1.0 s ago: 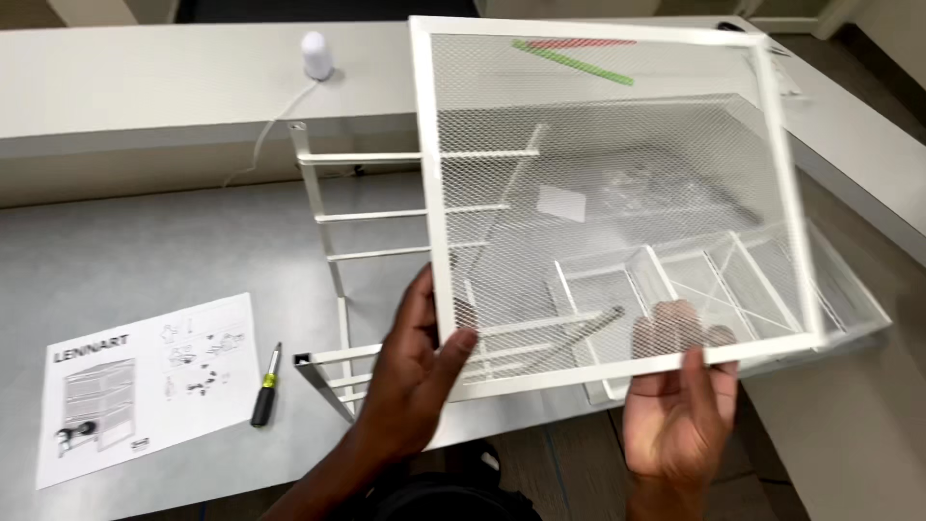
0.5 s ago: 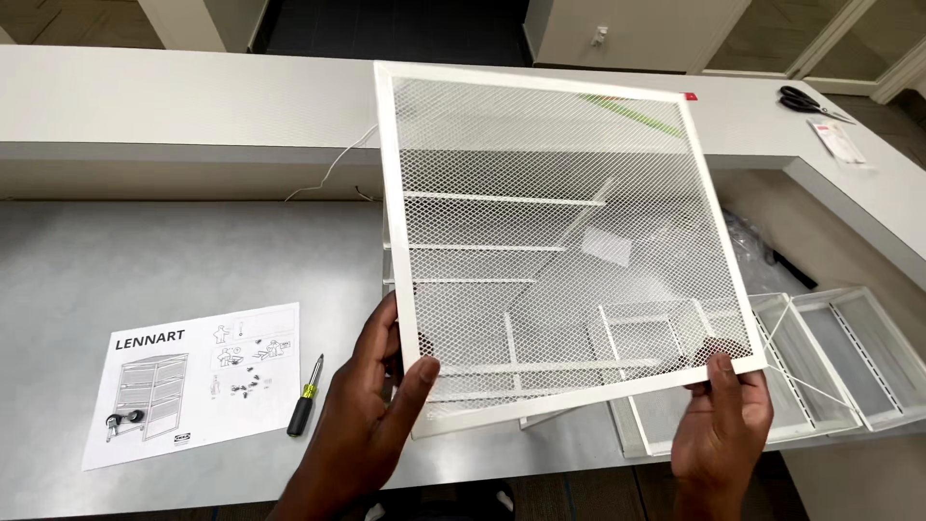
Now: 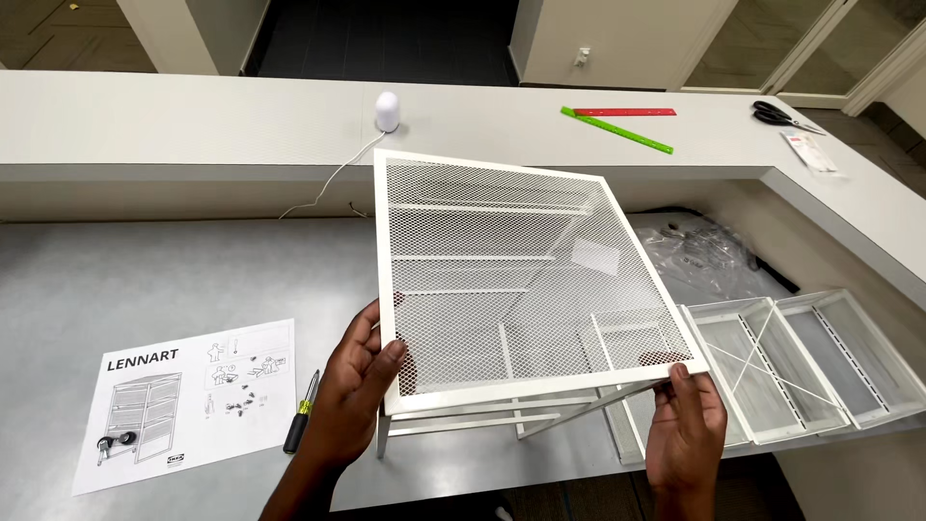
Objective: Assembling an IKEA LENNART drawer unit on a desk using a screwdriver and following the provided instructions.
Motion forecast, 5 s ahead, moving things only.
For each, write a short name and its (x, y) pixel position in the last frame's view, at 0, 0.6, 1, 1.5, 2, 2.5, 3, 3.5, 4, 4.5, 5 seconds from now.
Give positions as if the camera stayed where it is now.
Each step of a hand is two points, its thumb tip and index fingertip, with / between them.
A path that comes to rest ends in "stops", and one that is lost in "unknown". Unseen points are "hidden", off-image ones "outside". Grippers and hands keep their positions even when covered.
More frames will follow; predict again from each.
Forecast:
black and yellow screwdriver: (304, 411) (304, 411) (304, 411) (304, 411) (304, 411) (304, 411) (304, 411) (319, 406) (326, 463) (351, 473) (394, 498)
left hand: (400, 345)/(403, 295) (401, 341)/(398, 294) (393, 328)/(400, 290) (380, 318)/(385, 284) (380, 443)/(373, 314) (390, 429)/(386, 367) (318, 457)/(309, 440) (333, 430)/(326, 433) (347, 509)/(352, 474) (273, 426)/(266, 420) (252, 415)/(258, 419)
right hand: (678, 371)/(679, 379) (673, 376)/(677, 365) (678, 370)/(684, 366) (668, 362)/(668, 362) (685, 371)/(661, 360) (699, 383)/(679, 336) (582, 421)/(590, 425) (397, 484)/(393, 486) (351, 491)/(350, 476) (366, 511)/(366, 498) outside/(417, 514)

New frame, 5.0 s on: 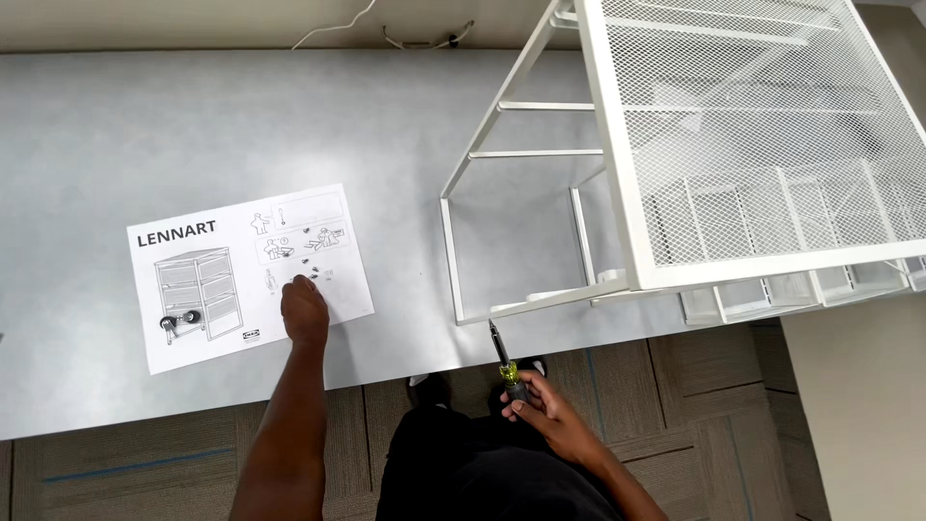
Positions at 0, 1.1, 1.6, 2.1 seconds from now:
black and yellow screwdriver: (508, 372) (589, 383) (667, 367) (756, 357)
small dark screw: hidden hidden (563, 327) (641, 310)
left hand: (306, 287)/(312, 291) (304, 311)/(297, 305) (553, 323)/(554, 317) (639, 305)/(635, 298)
right hand: (515, 406)/(509, 378) (577, 415)/(563, 388) (636, 395)/(623, 370) (698, 375)/(679, 344)

